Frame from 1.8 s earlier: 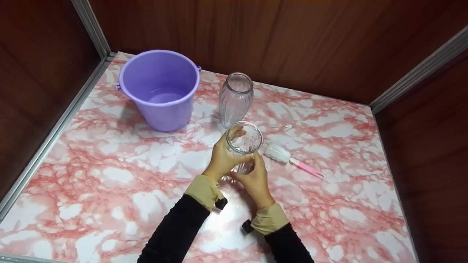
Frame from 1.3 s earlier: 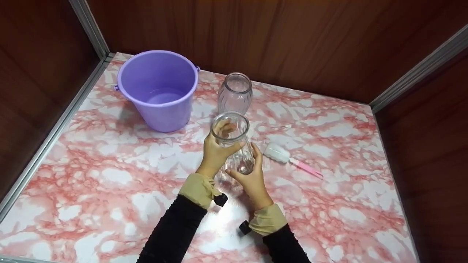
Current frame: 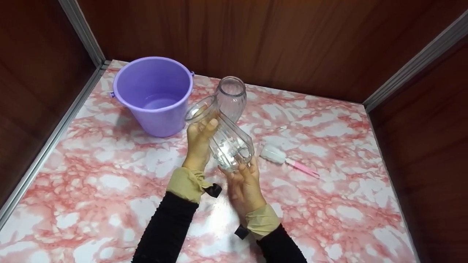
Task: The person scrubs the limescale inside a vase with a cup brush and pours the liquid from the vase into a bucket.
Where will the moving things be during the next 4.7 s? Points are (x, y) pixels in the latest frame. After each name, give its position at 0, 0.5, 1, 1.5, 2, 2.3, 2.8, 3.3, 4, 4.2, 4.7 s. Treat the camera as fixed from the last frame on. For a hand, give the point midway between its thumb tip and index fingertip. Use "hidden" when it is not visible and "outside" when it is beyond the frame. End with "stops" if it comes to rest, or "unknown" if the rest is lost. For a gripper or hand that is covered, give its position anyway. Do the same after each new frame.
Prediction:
clear faceted glass vase with flared mouth: (222, 136) (220, 123) (217, 110) (211, 101) (207, 97) (205, 95) (203, 94) (202, 94) (200, 92) (198, 92) (193, 92)
left hand: (218, 112) (212, 100) (205, 94) (201, 90) (196, 86) (194, 85) (194, 89) (191, 92) (186, 93) stops
right hand: (247, 150) (249, 139) (247, 127) (244, 116) (242, 107) (241, 101) (234, 99) (229, 96) (221, 91) (217, 90) (209, 91)

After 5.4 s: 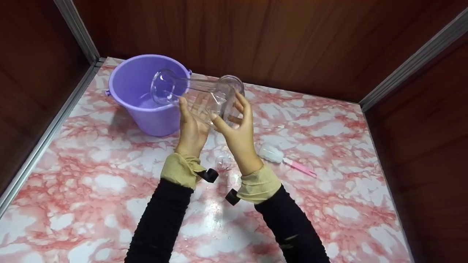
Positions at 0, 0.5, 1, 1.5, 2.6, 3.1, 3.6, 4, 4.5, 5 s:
clear faceted glass vase with flared mouth: (200, 97) (206, 110) (220, 125) (228, 133) (243, 142) (245, 139) (250, 133) (254, 127) (256, 122) (259, 118)
left hand: (188, 93) (197, 102) (216, 117) (229, 127) (246, 137) (248, 135) (251, 129) (252, 126) (254, 122) (257, 119)
right hand: (228, 101) (238, 119) (240, 135) (239, 140) (247, 146) (248, 145) (255, 138) (261, 133) (264, 127) (268, 125)

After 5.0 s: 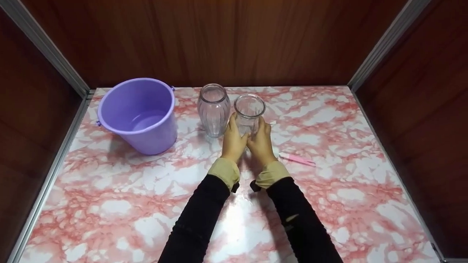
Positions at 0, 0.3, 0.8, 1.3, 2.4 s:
left hand: (245, 121) (246, 118) (246, 115) (246, 114) (240, 140)

